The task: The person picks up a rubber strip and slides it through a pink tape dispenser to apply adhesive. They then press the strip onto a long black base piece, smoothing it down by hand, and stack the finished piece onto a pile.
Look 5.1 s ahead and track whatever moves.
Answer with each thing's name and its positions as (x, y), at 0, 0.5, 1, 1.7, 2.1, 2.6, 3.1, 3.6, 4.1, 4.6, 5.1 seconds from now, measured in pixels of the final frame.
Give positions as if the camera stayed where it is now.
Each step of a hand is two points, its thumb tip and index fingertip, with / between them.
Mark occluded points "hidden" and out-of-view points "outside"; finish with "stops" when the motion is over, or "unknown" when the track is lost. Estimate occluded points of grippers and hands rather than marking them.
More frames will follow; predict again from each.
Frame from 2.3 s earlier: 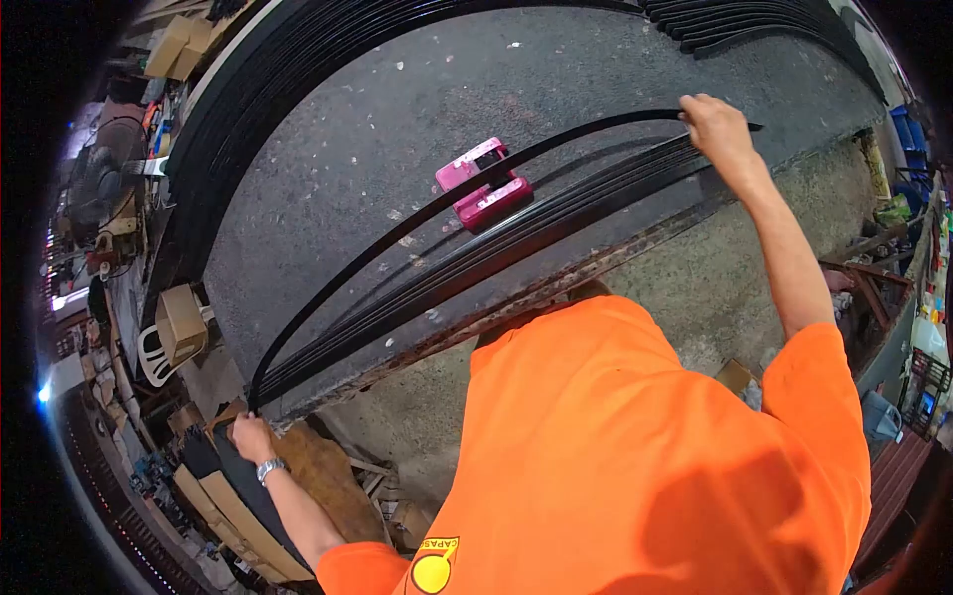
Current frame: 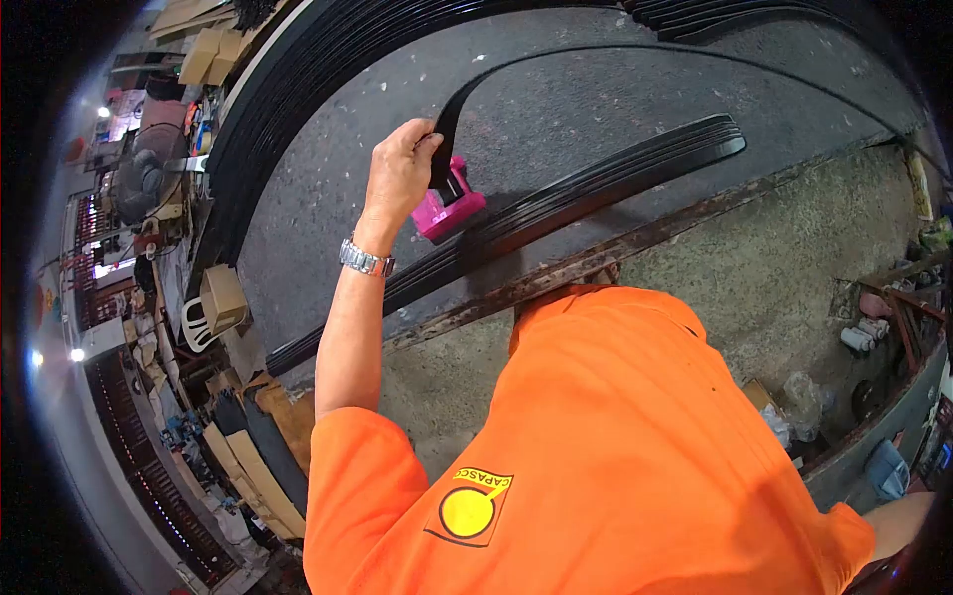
long black rubber strip: hidden (693, 78) (631, 158) (412, 112) (418, 129) (437, 130) (437, 130) (437, 130) (355, 137) (347, 143) (334, 84)

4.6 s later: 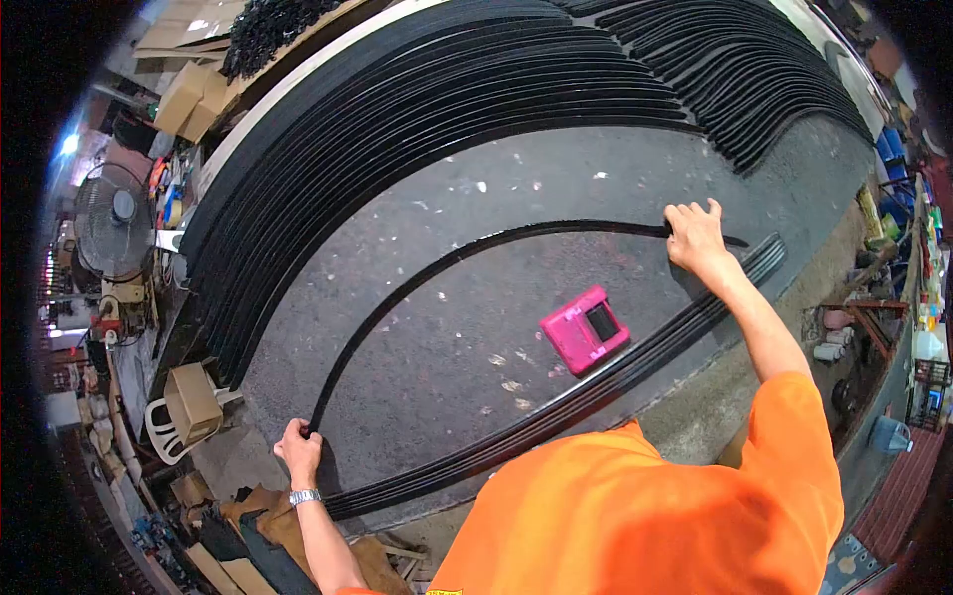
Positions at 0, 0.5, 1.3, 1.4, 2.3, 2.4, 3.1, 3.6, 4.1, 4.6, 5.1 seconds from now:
long black rubber strip: (454, 256) (428, 172) (432, 162) (406, 178) (406, 178) (406, 178) (406, 178) (406, 178) (406, 178) hidden hidden
left hand: (314, 439)/(305, 428) (273, 357)/(268, 352) (267, 338)/(254, 320) (280, 350)/(266, 335) (334, 407)/(314, 399) (334, 408)/(314, 401) (251, 403)/(235, 389) (238, 398)/(229, 390) (377, 452)/(341, 429) (526, 476)/(507, 440) (549, 442)/(520, 421)
right hand: (678, 234)/(671, 217) (647, 147)/(644, 136) (622, 149)/(618, 129) (613, 169)/(619, 142) (656, 163)/(661, 147) (659, 175)/(664, 155) (689, 341)/(691, 311) (688, 379)/(692, 348) (591, 442)/(603, 414) (574, 446)/(595, 417) (671, 425)/(688, 399)

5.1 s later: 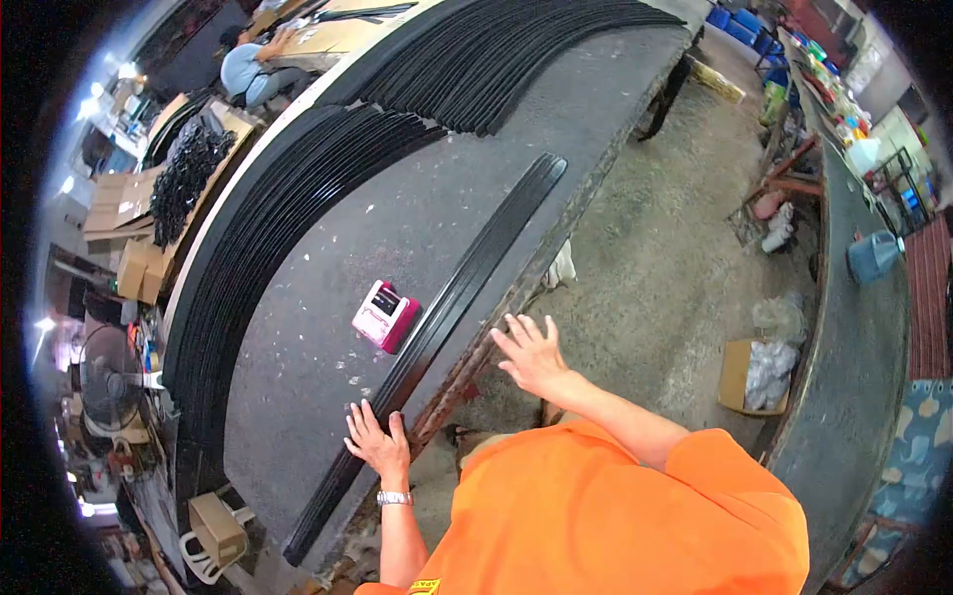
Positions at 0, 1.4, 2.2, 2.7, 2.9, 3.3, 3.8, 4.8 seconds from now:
long black rubber strip: hidden hidden (408, 400) (396, 391) (293, 347) (284, 176) (289, 163) (247, 249)
left hand: (395, 416)/(362, 403) (404, 400)/(381, 392) (392, 417)/(376, 415) (327, 505)/(318, 506) (239, 518)/(238, 520) (102, 416)/(83, 408) (164, 415)/(145, 404) unknown
right hand: (504, 365)/(496, 331) (573, 159)/(572, 134) (527, 240)/(514, 227) (550, 205)/(537, 199) (519, 206)/(511, 198) (405, 246)/(396, 239) (388, 268)/(385, 267) (378, 277)/(374, 276)

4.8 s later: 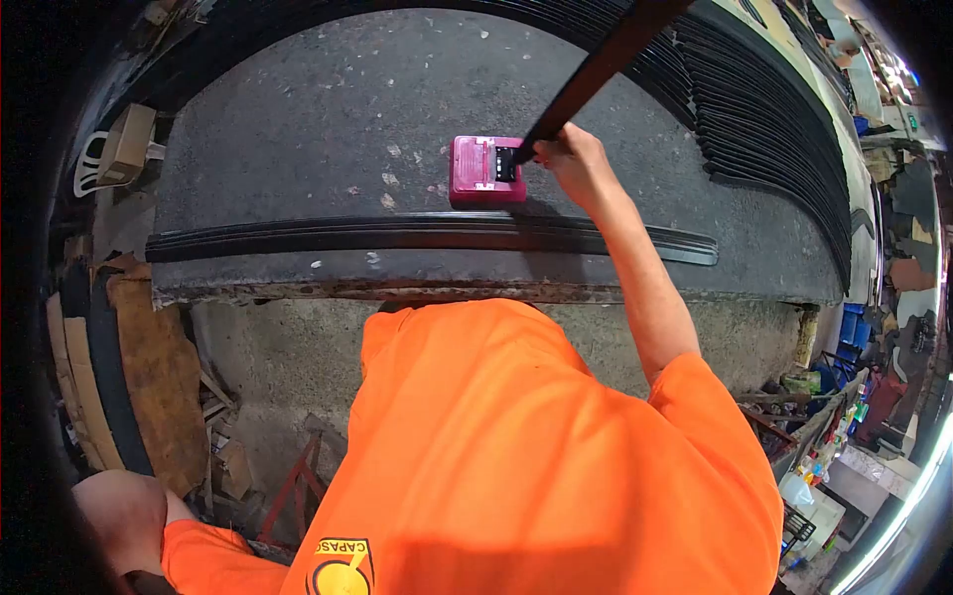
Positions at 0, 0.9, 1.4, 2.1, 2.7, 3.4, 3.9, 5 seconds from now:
long black rubber strip: (648, 21) (348, 202) (307, 180) (341, 163) (313, 172) (460, 159) (586, 170) (696, 259)
right hand: (541, 149)/(538, 143) (592, 255)/(588, 242) (421, 183)/(419, 172) (451, 172)/(453, 160) (436, 170)/(437, 164) (605, 186)/(602, 179) (738, 245)/(741, 244) (827, 414)/(832, 415)

